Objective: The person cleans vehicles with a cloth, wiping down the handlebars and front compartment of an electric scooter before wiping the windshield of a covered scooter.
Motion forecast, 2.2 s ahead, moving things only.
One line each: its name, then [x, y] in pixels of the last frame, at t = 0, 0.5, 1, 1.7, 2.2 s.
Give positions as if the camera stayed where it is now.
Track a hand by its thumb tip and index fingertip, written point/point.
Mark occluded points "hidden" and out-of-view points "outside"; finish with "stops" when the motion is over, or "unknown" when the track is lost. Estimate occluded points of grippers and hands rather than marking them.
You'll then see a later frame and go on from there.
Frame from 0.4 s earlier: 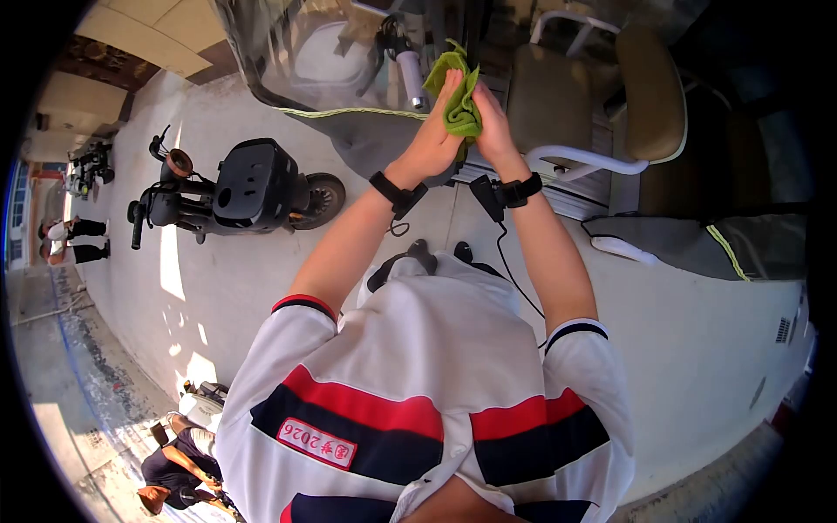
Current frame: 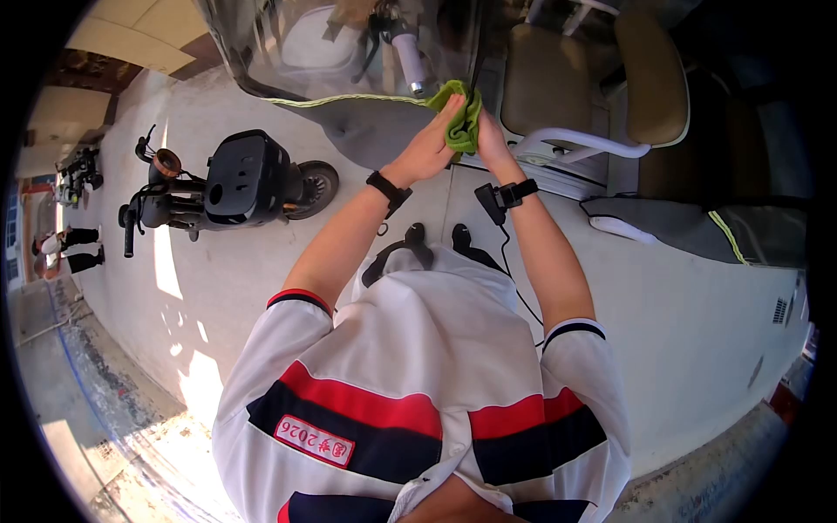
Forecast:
green cleaning cloth: [460, 115] [455, 130] [470, 105] [578, 191] [667, 265]
left hand: [459, 137]/[461, 98] [443, 147]/[457, 112] [460, 123]/[474, 87] [534, 172]/[549, 161] [656, 226]/[659, 220]
right hand: [477, 102]/[455, 101] [471, 122]/[457, 124] [489, 103]/[474, 99] [620, 199]/[629, 198] [689, 297]/[692, 297]

